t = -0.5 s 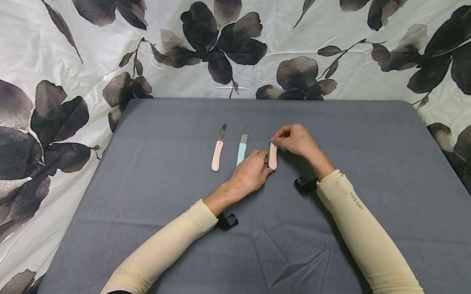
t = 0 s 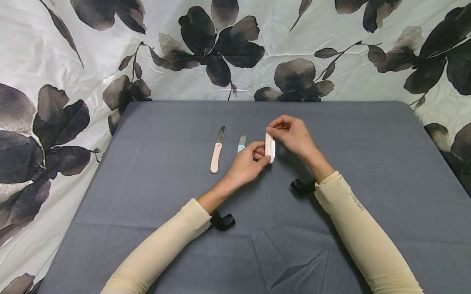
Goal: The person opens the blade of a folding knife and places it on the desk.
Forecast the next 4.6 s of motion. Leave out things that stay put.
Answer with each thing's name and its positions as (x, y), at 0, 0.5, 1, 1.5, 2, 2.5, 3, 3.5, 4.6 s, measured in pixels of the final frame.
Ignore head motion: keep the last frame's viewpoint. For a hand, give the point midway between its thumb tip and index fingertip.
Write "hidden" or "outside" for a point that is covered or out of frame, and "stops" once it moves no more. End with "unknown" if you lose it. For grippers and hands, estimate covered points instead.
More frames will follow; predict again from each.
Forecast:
pink folding knife: (270, 145) (266, 147) (263, 139) (260, 139) (259, 139) (257, 139) (258, 138) (258, 141) (262, 149)
left hand: (274, 151) (271, 150) (268, 145) (266, 145) (264, 146) (264, 145) (264, 143) (264, 148) (268, 157)
right hand: (273, 129) (269, 129) (271, 133) (269, 139) (274, 136) (274, 143) (276, 141) (282, 132) (281, 127)

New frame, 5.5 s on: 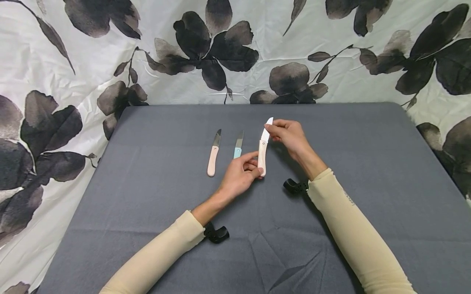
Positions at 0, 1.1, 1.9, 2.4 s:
left hand: (269, 161) (271, 166) (271, 170) (271, 172)

